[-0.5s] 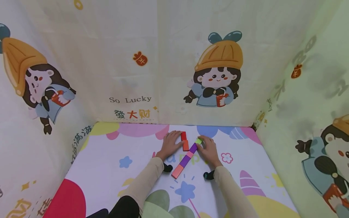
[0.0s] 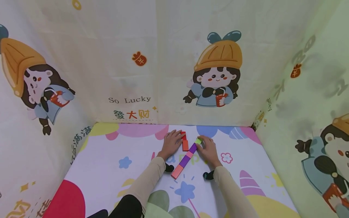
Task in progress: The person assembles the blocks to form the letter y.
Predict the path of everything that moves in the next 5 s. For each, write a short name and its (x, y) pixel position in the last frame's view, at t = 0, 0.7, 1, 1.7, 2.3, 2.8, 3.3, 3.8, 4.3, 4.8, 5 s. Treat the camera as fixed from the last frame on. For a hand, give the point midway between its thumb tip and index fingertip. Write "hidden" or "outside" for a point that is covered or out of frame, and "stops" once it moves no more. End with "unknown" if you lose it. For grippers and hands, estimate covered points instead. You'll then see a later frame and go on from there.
left hand: (184, 138) (189, 146) (189, 148) stops

